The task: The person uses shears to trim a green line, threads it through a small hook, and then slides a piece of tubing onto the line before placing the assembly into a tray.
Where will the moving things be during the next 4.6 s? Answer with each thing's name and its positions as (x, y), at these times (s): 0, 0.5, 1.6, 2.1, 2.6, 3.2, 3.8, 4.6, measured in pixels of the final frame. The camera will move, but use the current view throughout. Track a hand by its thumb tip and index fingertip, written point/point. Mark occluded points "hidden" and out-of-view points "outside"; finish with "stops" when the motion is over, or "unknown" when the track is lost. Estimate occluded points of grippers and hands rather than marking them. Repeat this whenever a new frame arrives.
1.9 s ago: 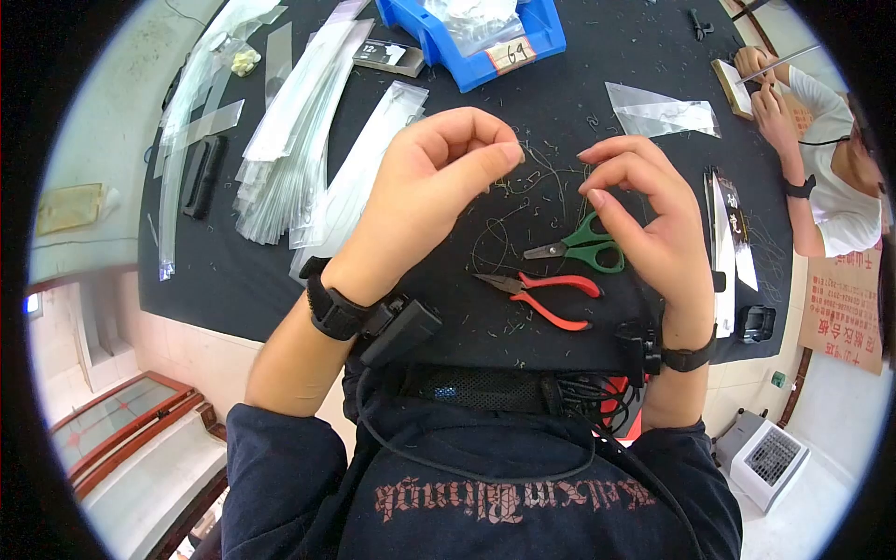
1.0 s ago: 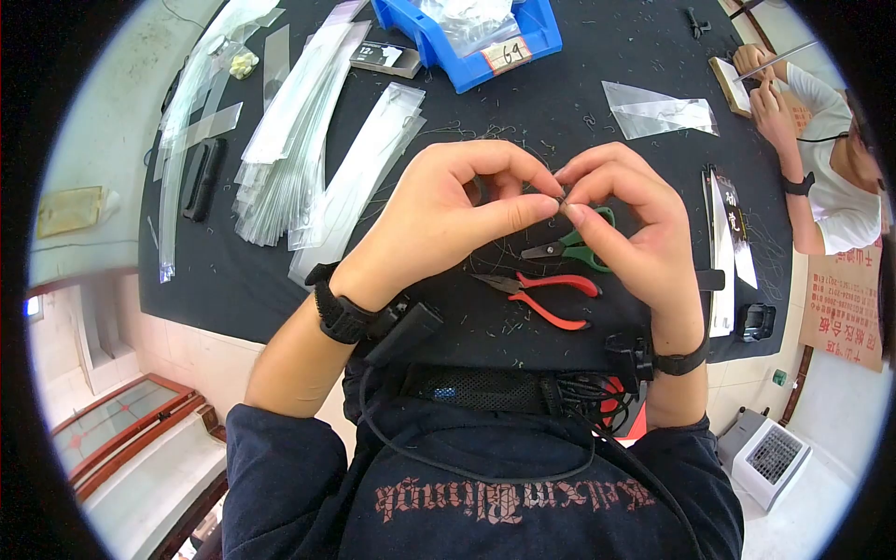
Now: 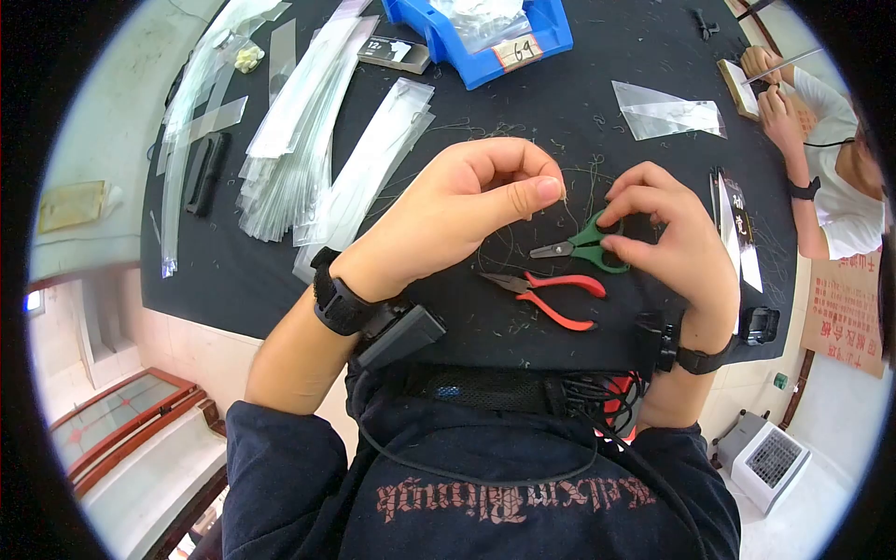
green-handled scissors: (581, 246) (583, 244) (648, 157) (616, 178) (618, 183) (594, 205) (595, 188) (592, 191)
small hook with green line: (564, 196) (558, 186) (526, 187) (527, 166) (527, 158) (535, 164) (539, 146) (539, 144)
left hand: (561, 186)/(553, 200) (543, 164)/(533, 183) (523, 162)/(501, 172) (516, 144)/(505, 159) (517, 144)/(514, 155) (521, 149)/(532, 152) (529, 144)/(526, 135) (530, 145)/(526, 138)
right hand: (619, 241)/(621, 222) (626, 251)/(625, 226) (637, 180)/(645, 160) (626, 205)/(628, 182) (613, 219)/(638, 193) (611, 245)/(632, 221) (613, 227)/(634, 211) (611, 228)/(632, 211)

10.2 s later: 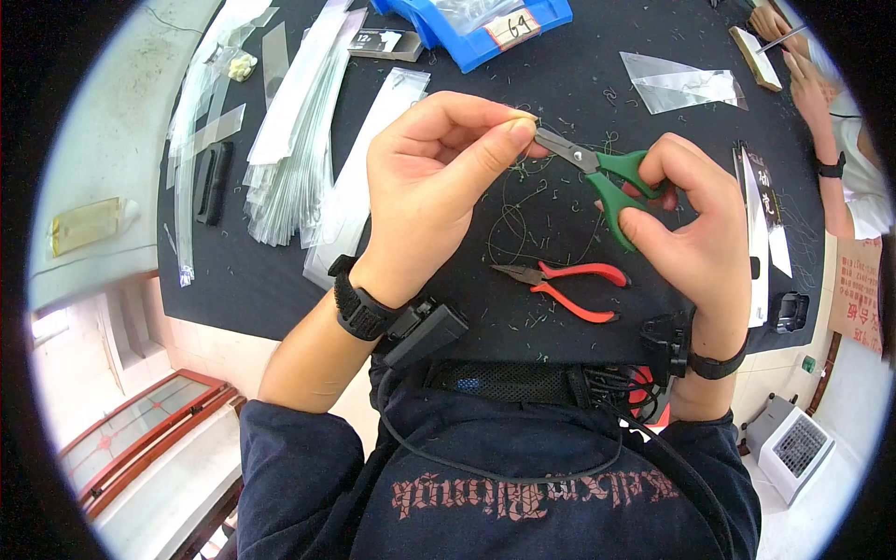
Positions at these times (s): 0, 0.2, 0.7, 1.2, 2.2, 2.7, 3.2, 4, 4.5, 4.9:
green-handled scissors: (599, 169) (598, 170) (602, 172) (607, 179) (650, 156) (617, 163) (612, 163) (593, 177) stops
small hook with green line: (536, 120) (535, 121) (536, 122) (520, 133) (533, 118) (538, 116) (539, 116) (539, 119) stops
right hand: (631, 209)/(655, 192) (632, 208)/(656, 193) (632, 216)/(657, 200) (623, 222)/(646, 211) (636, 187)/(636, 150) (639, 203)/(652, 166) (631, 202)/(654, 182) (619, 215)/(647, 196) stops

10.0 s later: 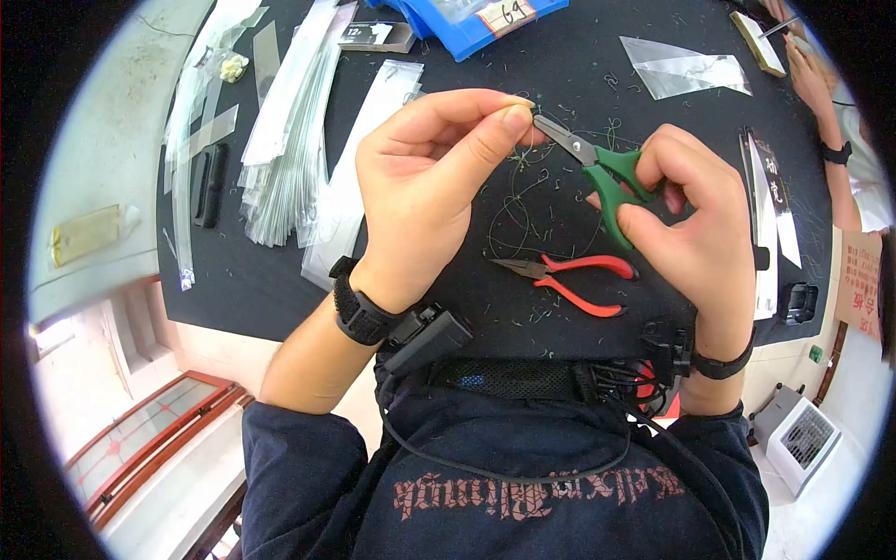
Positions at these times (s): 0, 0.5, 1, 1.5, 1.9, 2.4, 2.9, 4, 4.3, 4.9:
green-handled scissors: (599, 165) (647, 131) (617, 153) (579, 171) (554, 147) (562, 123) (569, 126) (535, 108) (540, 121) (553, 159)
small hook with green line: (535, 109) (508, 90) (551, 119) (576, 160) (553, 132) (569, 149) (593, 150) (654, 119) (645, 121) (642, 121)
left hand: (515, 126)/(517, 102) (492, 94)/(497, 87) (533, 130)/(536, 120) (566, 170)/(570, 165) (539, 140)/(544, 131) (547, 150)/(557, 129) (557, 158)/(565, 132) (498, 104)/(532, 64) (537, 164)/(565, 81) (595, 233)/(547, 42)
right hand: (629, 207)/(659, 191) (643, 166)/(647, 150) (631, 176)/(631, 151) (578, 191)/(603, 170) (590, 197)/(595, 159) (565, 193)/(579, 161) (608, 159)/(605, 145) (678, 128)/(650, 122) (669, 128)/(645, 114) (669, 142)/(640, 109)

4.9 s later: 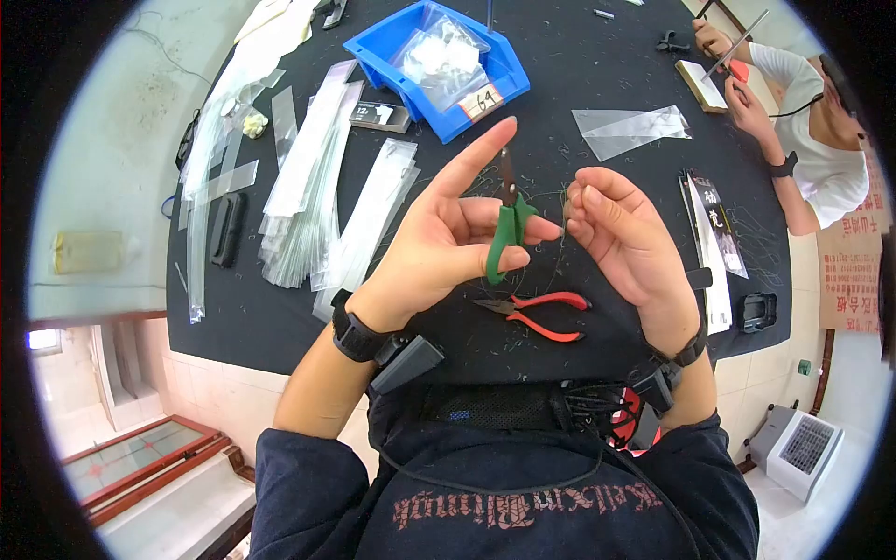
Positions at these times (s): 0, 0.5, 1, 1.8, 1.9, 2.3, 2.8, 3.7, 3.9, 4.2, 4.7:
green-handled scissors: (510, 217) (511, 220) (499, 203) (535, 225) (534, 227) (535, 229) (536, 230) (533, 232) stops
left hand: (538, 263)/(506, 131) (535, 257)/(473, 119) (527, 238)/(428, 114) (505, 251)/(459, 113) (503, 251)/(462, 113) (517, 260)/(472, 118) (519, 262)/(470, 119) (525, 263)/(483, 135) (523, 264)/(483, 131) (520, 266)/(495, 141) (524, 267)/(495, 144)
right hand: (596, 194)/(575, 173) (596, 193)/(579, 173) (594, 196)/(576, 174) (588, 193)/(577, 172) (587, 194)/(576, 174) (584, 197)/(576, 177) (582, 199)/(574, 178) stops

